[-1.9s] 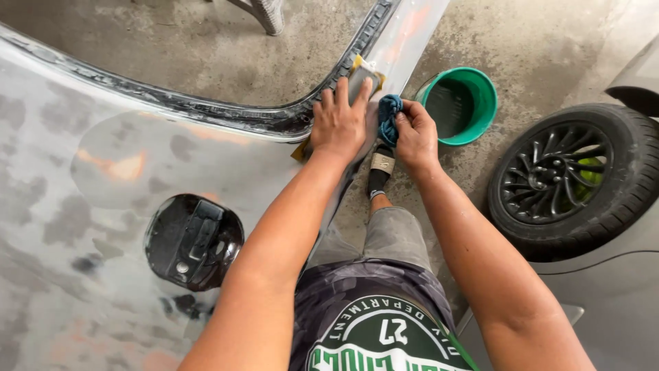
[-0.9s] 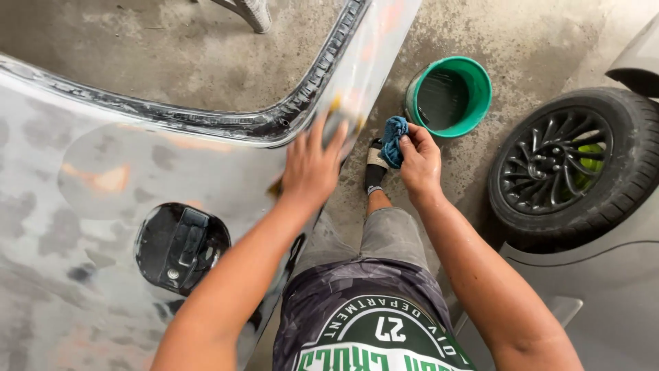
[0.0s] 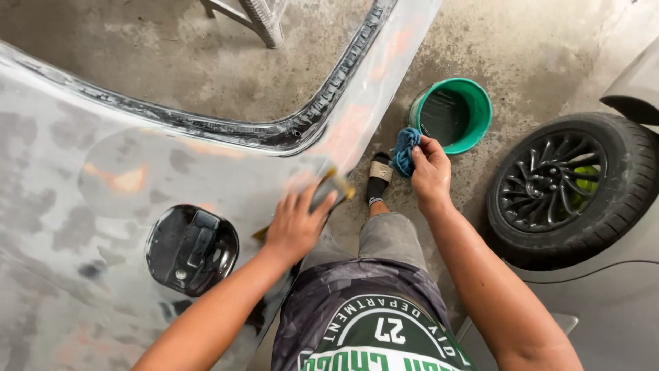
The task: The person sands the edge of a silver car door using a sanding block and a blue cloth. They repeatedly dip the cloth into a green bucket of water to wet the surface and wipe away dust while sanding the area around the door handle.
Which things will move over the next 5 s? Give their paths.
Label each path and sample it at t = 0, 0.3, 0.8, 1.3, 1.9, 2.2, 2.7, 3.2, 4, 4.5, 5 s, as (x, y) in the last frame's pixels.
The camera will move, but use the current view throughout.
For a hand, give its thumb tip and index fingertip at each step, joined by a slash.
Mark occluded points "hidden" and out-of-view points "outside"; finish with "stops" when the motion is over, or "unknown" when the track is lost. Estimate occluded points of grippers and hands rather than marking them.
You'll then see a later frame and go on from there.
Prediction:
long grey sanding block with yellow ends: (306, 209) (284, 231) (251, 208) (232, 233) (241, 237) (260, 218) (280, 187) (277, 189) (250, 242) (261, 265) (260, 254)
blue cloth: (407, 150) (376, 115) (340, 120) (288, 227) (293, 224) (320, 175) (390, 35) (391, 22) (305, 169) (321, 212) (297, 224)
left hand: (319, 213)/(335, 191) (298, 237)/(311, 214) (269, 205)/(255, 176) (251, 231)/(237, 206) (259, 235)/(247, 211) (276, 218)/(265, 191) (296, 194)/(288, 161) (294, 192)/(286, 161) (268, 244)/(253, 219) (270, 255)/(257, 229) (256, 240)/(252, 215)
right hand: (415, 145)/(412, 135) (381, 116)/(379, 102) (323, 155)/(324, 121) (302, 258)/(276, 241) (305, 257)/(285, 238) (331, 207)/(313, 189) (386, 64)/(382, 35) (376, 55)/(374, 24) (308, 200)/(290, 173) (321, 217)/(321, 208) (306, 227)/(312, 213)

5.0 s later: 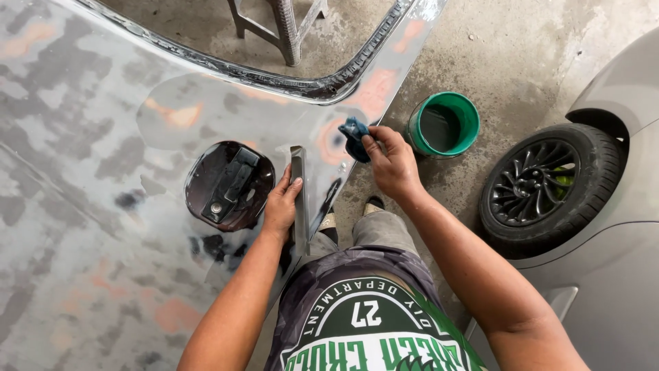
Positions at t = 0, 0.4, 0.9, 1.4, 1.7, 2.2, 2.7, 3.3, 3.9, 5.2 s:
long grey sanding block with yellow ends: (300, 200) (290, 199) (286, 208) (267, 210) (261, 215) (255, 232) (268, 226) (351, 192) (420, 163) (411, 152)
blue cloth: (355, 139) (326, 129) (337, 135) (307, 201) (315, 139) (284, 184) (305, 166) (414, 117) (497, 137) (420, 131)
left hand: (300, 181)/(294, 166) (288, 181)/(282, 166) (286, 189)/(280, 174) (259, 190)/(254, 173) (254, 194)/(248, 178) (249, 214)/(242, 197) (264, 206)/(256, 188) (350, 171)/(340, 156) (431, 143)/(425, 130) (412, 139)/(406, 137)
right hand: (365, 137)/(367, 132) (343, 122)/(340, 110) (319, 160)/(330, 123) (318, 228)/(299, 211) (315, 160)/(305, 135) (290, 213)/(272, 194) (314, 187)/(298, 171) (424, 122)/(422, 114) (517, 128)/(516, 122) (421, 153)/(427, 144)

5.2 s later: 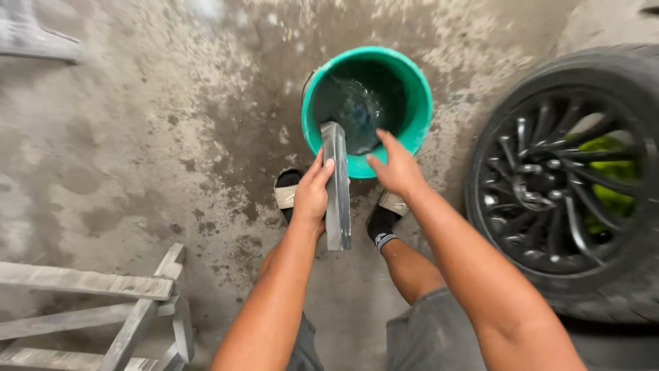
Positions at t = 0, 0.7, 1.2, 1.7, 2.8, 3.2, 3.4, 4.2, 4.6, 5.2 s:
long grey sanding block with yellow ends: (337, 185) (337, 177) (337, 194) (330, 183) (404, 282) (399, 364) outside outside outside outside
blue cloth: (359, 111) (369, 199) (364, 126) (364, 174) (500, 237) (488, 287) (418, 301) outside outside outside
left hand: (329, 164)/(326, 148) (333, 155)/(333, 141) (334, 170)/(338, 155) (330, 161)/(323, 145) (429, 244)/(430, 188) (421, 353)/(394, 252) outside/(261, 301) outside outside outside
right hand: (368, 158)/(380, 129) (371, 233)/(375, 217) (368, 109)/(375, 109) (368, 201)/(372, 186) (503, 192)/(503, 168) (499, 232)/(506, 195) (427, 252)/(442, 214) outside/(39, 341) outside outside

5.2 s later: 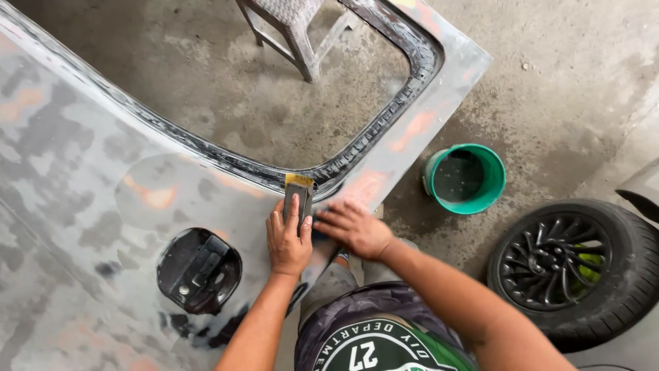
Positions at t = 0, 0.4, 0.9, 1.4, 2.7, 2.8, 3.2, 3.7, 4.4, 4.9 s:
long grey sanding block with yellow ends: (295, 216) (294, 216) (292, 220) (262, 266) (343, 201) (320, 242) (336, 203) (339, 195) (341, 201) (340, 187)
blue cloth: (323, 229) (445, 70) (351, 170) (304, 255) (405, 178) (399, 166) (391, 159) stops
left hand: (310, 218)/(295, 194) (310, 221)/(302, 193) (307, 222)/(295, 196) (279, 269)/(274, 244) (352, 211)/(362, 187) (332, 252)/(340, 228) (348, 210)/(356, 186) (351, 198)/(363, 177) (350, 210)/(362, 188) (350, 193)/(359, 172)
right hand: (339, 240)/(318, 220) (439, 82)/(448, 56) (351, 189)/(351, 160) (312, 273)/(300, 250) (399, 188)/(411, 168) (395, 179)/(402, 161) (386, 173)/(390, 155) (394, 176)/(395, 149) stops

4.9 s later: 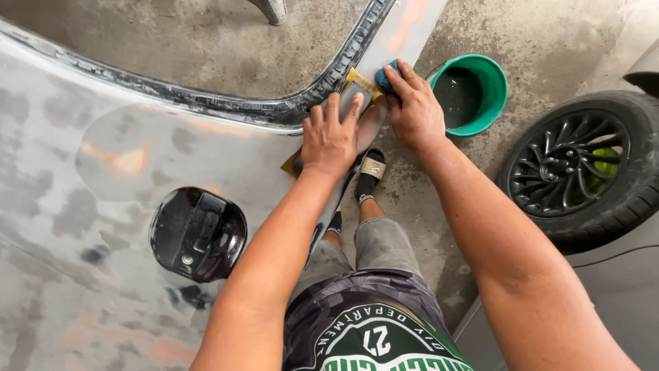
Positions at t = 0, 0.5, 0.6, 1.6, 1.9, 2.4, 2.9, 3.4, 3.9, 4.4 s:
long grey sanding block with yellow ends: (337, 122) (325, 134) (326, 140) (278, 234) (269, 241) (264, 246) (263, 246) (264, 244) stops
blue cloth: (388, 77) (389, 81) (387, 82) (379, 90) (336, 168) (316, 223) (320, 228) stops
left hand: (350, 126)/(355, 100) (339, 142)/(348, 114) (341, 151)/(347, 122) (295, 240)/(300, 211) (286, 250)/(295, 224) (285, 251)/(288, 225) (283, 251)/(286, 224) (287, 252)/(288, 222) (285, 248)/(288, 220) (287, 246)/(290, 220)
right hand: (389, 98)/(388, 68) (382, 107)/(388, 68) (379, 112)/(388, 69) (370, 118)/(383, 69) (345, 193)/(319, 157) (338, 245)/(314, 214) (333, 248)/(315, 218) stops

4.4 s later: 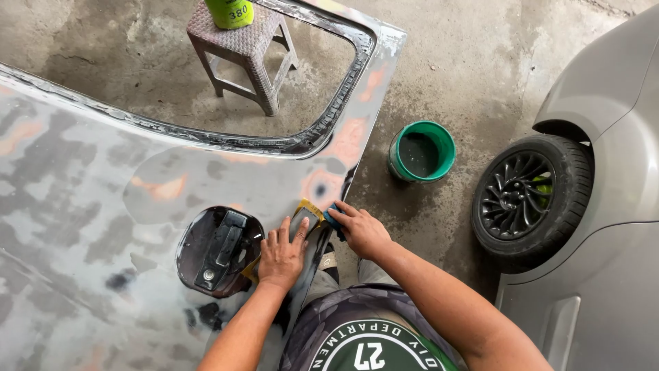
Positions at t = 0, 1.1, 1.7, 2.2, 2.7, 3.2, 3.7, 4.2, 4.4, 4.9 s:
long grey sanding block with yellow ends: (287, 239) (316, 199) (346, 118) (345, 104) (340, 112) (338, 137) (347, 164) (365, 138) (355, 158) (330, 196)
blue cloth: (334, 217) (360, 87) (380, 100) (379, 104) (378, 102) (379, 105) (382, 114) (412, 136) (402, 141) (382, 116)
left hand: (304, 244)/(306, 219) (329, 207)/(329, 177) (358, 119)/(358, 101) (357, 105)/(355, 83) (354, 113)/(352, 91) (352, 139)/(350, 117) (361, 168)/(364, 142) (378, 144)/(381, 119) (367, 166)/(371, 142) (344, 201)/(346, 175)
right hand: (345, 231)/(329, 210) (365, 88)/(359, 76) (388, 109)/(381, 92) (386, 110)/(380, 93) (387, 109)/(380, 92) (388, 108)/(382, 93) (389, 115)/(382, 103) (414, 134)/(412, 123) (404, 138)/(402, 128) (388, 118)/(387, 101)

